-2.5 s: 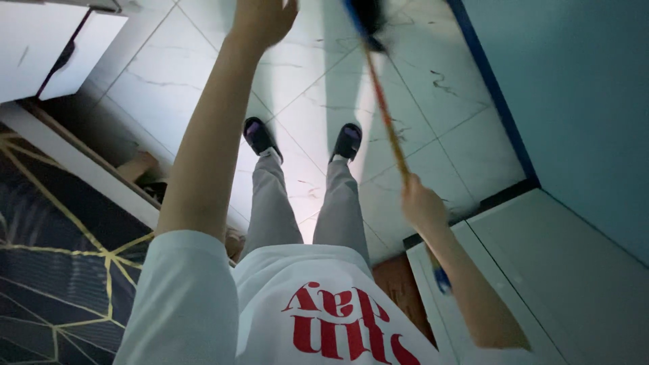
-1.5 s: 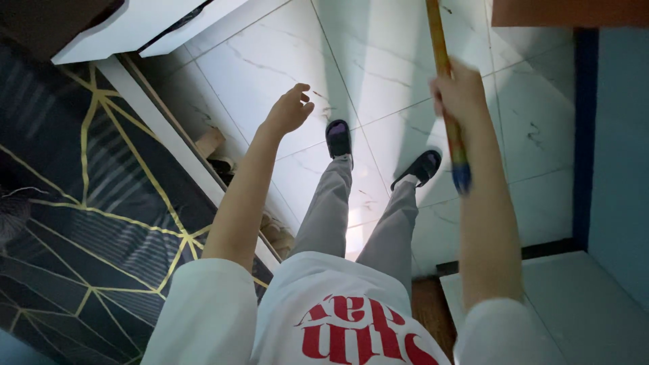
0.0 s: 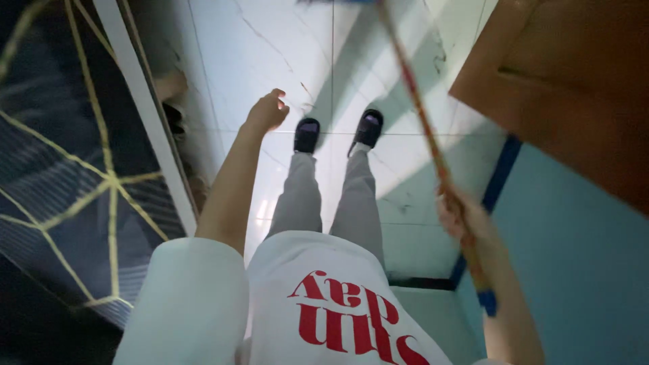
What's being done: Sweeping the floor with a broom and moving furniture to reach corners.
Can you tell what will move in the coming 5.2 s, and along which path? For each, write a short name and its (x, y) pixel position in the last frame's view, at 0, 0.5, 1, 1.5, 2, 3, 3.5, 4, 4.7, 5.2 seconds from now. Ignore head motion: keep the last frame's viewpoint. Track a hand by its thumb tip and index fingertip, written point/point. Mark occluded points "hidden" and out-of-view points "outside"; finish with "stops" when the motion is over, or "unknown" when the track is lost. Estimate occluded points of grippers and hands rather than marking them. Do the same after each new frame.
broom with colorful handle and blue head: (418, 106) (314, 194) (420, 37) (340, 106) (320, 78) outside (386, 13) outside outside outside
left hand: (287, 109)/(282, 95) (290, 116)/(284, 106) (293, 123)/(285, 113) (258, 104)/(250, 95) (243, 104)/(235, 94) (308, 10)/(299, 1) (305, 43)/(294, 40) (317, 20)/(305, 17) outside outside
right hand: (452, 182)/(438, 196) (353, 217)/(351, 217) (460, 82)/(458, 84) (406, 141)/(397, 147) (359, 107)/(356, 106) outside (482, 17)/(476, 29) outside outside outside

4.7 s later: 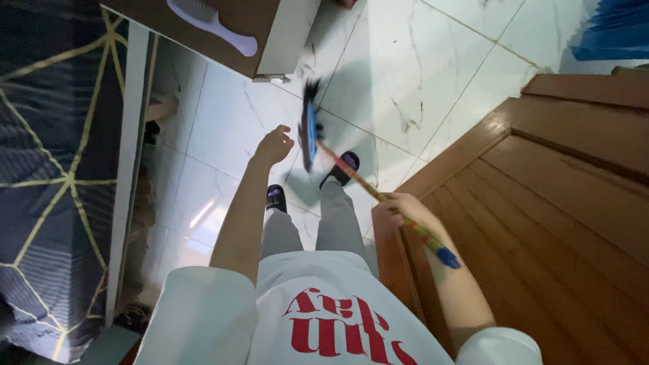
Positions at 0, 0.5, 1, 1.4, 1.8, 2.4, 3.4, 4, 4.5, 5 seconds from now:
broom with colorful handle and blue head: (355, 176) (433, 97) (402, 138) (394, 222) (365, 125) (411, 128) (404, 53) (480, 72) outside (555, 37)
left hand: (292, 140)/(287, 129) (275, 133)/(270, 121) (305, 94)/(305, 87) (321, 49)/(322, 38) (305, 52)/(305, 41) (315, 49)/(317, 38) (304, 33)/(306, 19) (379, 18)/(375, 8) (385, 4)/outside outside
right hand: (387, 202)/(380, 196) (437, 137)/(438, 123) (394, 200)/(397, 206) (358, 272)/(354, 282) (319, 161)/(316, 164) (343, 229)/(350, 229) (360, 130)/(360, 134) (439, 112)/(437, 116) (495, 88)/(500, 87) (517, 81)/(515, 86)

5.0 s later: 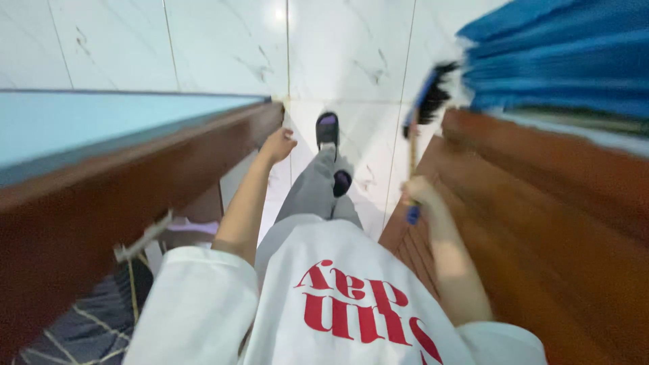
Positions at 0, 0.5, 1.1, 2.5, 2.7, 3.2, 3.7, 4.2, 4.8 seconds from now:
broom with colorful handle and blue head: (413, 150) (331, 26) (475, 63) outside outside outside outside outside outside
left hand: (297, 139)/(292, 129) (297, 82)/(292, 73) (300, 44)/(294, 37) outside (284, 13)/(275, 13) (271, 62)/(264, 64) (251, 20)/(245, 26) outside outside
right hand: (401, 186)/(401, 190) (366, 103)/(374, 105) (468, 85)/(473, 86) outside outside outside outside outside outside

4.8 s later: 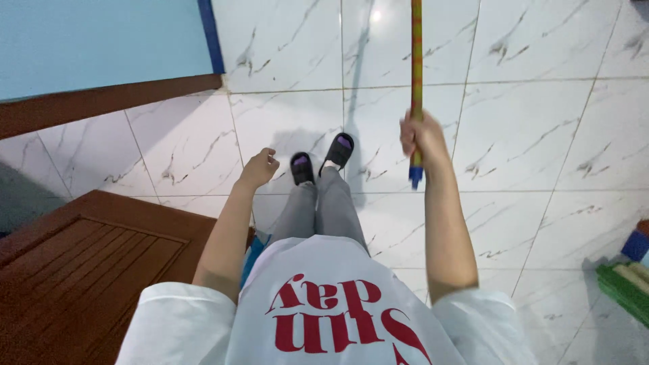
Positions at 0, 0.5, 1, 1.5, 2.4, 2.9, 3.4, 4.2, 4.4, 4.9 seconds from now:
broom with colorful handle and blue head: (417, 41) (376, 69) (243, 199) (227, 183) (227, 245) (177, 206) (275, 145) (268, 181) (276, 96) outside
left hand: (278, 161)/(273, 151) (260, 175)/(256, 164) (232, 207)/(228, 199) (236, 218)/(232, 211) (224, 218)/(220, 212) (226, 236)/(223, 231) (225, 201)/(221, 194) (237, 159)/(232, 153) (257, 135)/(252, 131) (262, 61)/(258, 59)
right hand: (401, 121)/(408, 120) (392, 176)/(396, 176) (304, 240)/(310, 245) (276, 204)/(282, 204) (265, 249)/(272, 249) (204, 206)/(203, 204) (314, 169)/(311, 163) (307, 197)/(309, 198) (320, 109)/(325, 111) outside

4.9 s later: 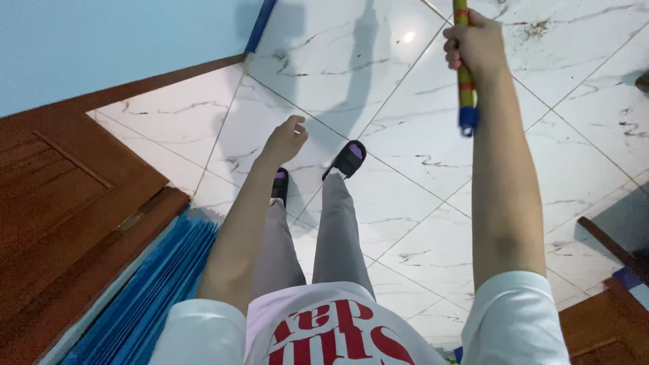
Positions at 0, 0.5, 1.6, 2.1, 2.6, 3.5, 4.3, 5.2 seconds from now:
broom with colorful handle and blue head: (461, 20) (328, 184) (358, 175) (446, 139) (533, 94) (434, 53) (335, 206) (484, 133)
left hand: (305, 135)/(301, 123) (282, 154)/(277, 141) (286, 170)/(281, 158) (295, 156)/(290, 145) (293, 164)/(289, 152) (292, 157)/(286, 145) (298, 147)/(292, 134) (315, 107)/(315, 90)
right hand: (448, 36)/(448, 22) (384, 241)/(371, 237) (406, 242)/(396, 227) (486, 199)/(481, 183) (528, 155)/(520, 147) (466, 86)/(454, 87) (374, 243)/(370, 240) (444, 243)/(450, 247)

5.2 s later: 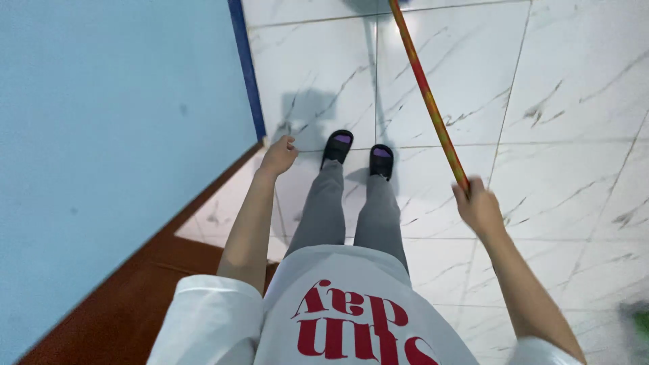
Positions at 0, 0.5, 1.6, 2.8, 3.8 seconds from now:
broom with colorful handle and blue head: (422, 81) (466, 267) (494, 266) (556, 180) (556, 237)
left hand: (296, 148)/(292, 138) (332, 139)/(333, 125) (389, 137)/(392, 126) (496, 156)/(498, 145) (544, 140)/(545, 130)
right hand: (454, 186)/(467, 186) (422, 315)/(424, 323) (447, 288)/(455, 297) (510, 224)/(509, 226) (515, 260)/(524, 260)

